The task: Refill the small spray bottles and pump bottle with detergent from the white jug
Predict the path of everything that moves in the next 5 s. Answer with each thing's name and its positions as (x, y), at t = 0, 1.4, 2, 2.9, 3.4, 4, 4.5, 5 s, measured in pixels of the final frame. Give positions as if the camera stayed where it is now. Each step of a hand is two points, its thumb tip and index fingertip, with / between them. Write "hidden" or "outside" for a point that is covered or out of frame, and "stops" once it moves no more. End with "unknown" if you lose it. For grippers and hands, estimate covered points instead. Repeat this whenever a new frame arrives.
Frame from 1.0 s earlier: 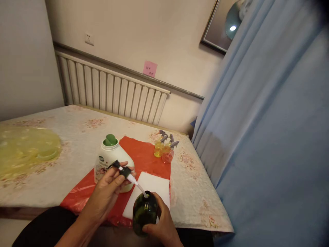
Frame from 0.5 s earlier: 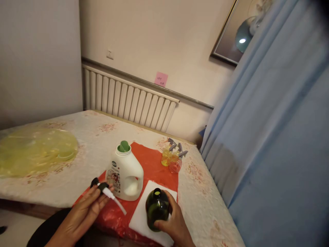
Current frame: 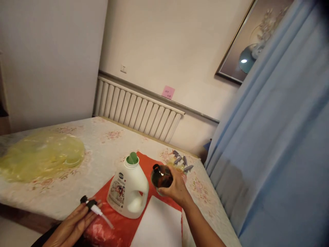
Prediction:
dark green round bottle: (162, 178) (147, 155) (147, 155) (146, 155) (145, 154) (143, 152) stops
right hand: (160, 188)/(162, 168) (153, 162)/(148, 148) (154, 160)/(147, 147) (153, 158)/(146, 147) (152, 157)/(144, 146) (148, 153)/(141, 145) (145, 152)/(140, 146) (143, 151)/(138, 147)

